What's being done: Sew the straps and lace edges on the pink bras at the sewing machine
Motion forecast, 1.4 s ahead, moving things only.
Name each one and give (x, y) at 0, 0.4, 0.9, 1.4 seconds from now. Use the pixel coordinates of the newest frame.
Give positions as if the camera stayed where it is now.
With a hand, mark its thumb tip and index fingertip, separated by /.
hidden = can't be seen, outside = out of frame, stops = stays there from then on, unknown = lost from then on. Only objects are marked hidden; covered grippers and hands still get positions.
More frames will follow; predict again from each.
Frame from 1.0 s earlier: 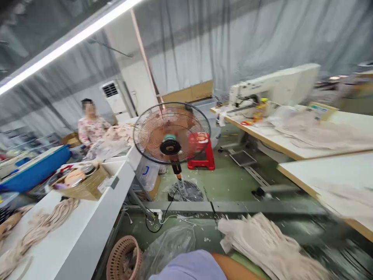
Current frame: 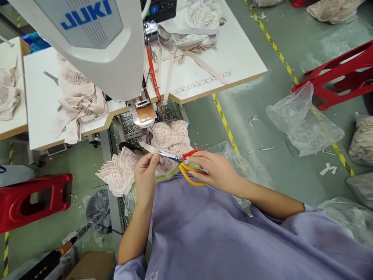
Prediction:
red and yellow scissors: (186, 164) (184, 162) (183, 160) (195, 145)
right hand: (191, 170)/(185, 161) (188, 168)/(183, 158) (188, 167)/(183, 158) (196, 151)/(193, 142)

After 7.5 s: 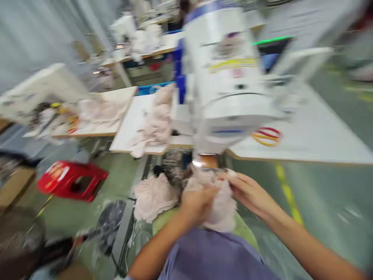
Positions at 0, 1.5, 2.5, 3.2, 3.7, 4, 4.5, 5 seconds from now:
pale pink lace bra: (214, 199) (224, 178) (224, 178) (225, 176) (224, 177) (224, 174) (226, 174) (227, 172)
left hand: (214, 197)/(215, 191) (213, 161)/(215, 159) (213, 159)/(213, 159) (213, 159)/(213, 158) (211, 160)/(213, 159) (210, 161)/(210, 159) (209, 163)/(210, 162) (209, 165)/(208, 158)

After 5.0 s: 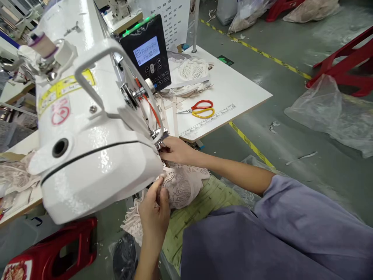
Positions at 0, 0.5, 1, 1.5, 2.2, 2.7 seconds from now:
pale pink lace bra: (181, 185) (186, 181) (186, 180) (186, 180) (179, 183) (179, 185)
left hand: (162, 189)/(160, 178) (182, 185)/(167, 172) (176, 185)/(168, 171) (176, 184)/(168, 170) (157, 184)/(150, 174) (157, 184)/(147, 178)
right hand: (158, 154)/(161, 154) (158, 156)/(162, 155) (159, 154)/(161, 151) (160, 153)/(159, 152) (167, 162)/(169, 158) (169, 174)/(171, 164)

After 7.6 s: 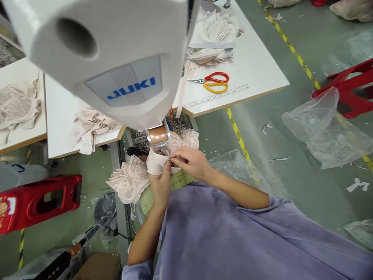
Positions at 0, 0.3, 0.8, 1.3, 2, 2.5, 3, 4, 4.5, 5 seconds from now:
pale pink lace bra: (170, 152) (167, 157) (168, 152) (172, 151) (173, 150) (177, 147) (176, 143) (156, 143) (154, 139) (155, 139)
left hand: (170, 160)/(167, 154) (174, 165)/(172, 156) (174, 165)/(173, 159) (174, 162)/(172, 157) (177, 164)/(178, 155) (177, 162)/(176, 158) (176, 154)/(175, 157) (156, 158)/(157, 144) (163, 153)/(161, 133) (161, 153)/(161, 134)
right hand: (173, 159)/(171, 160) (178, 164)/(178, 165) (178, 165)/(178, 166) (178, 162)/(180, 166) (184, 162)/(185, 159) (181, 163)/(180, 163) (179, 156)/(178, 158) unknown

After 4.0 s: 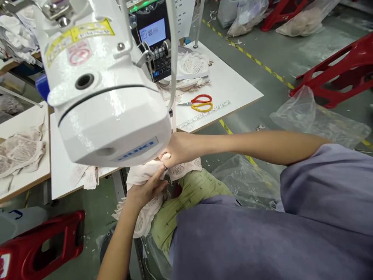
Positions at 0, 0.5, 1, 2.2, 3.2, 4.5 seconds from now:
pale pink lace bra: (159, 168) (157, 168) (157, 167) (166, 166) (171, 160) (190, 165)
left hand: (161, 184)/(160, 169) (168, 179)/(163, 161) (166, 179)/(162, 162) (168, 172)/(156, 157) (168, 172)/(158, 155) (188, 192)/(187, 181)

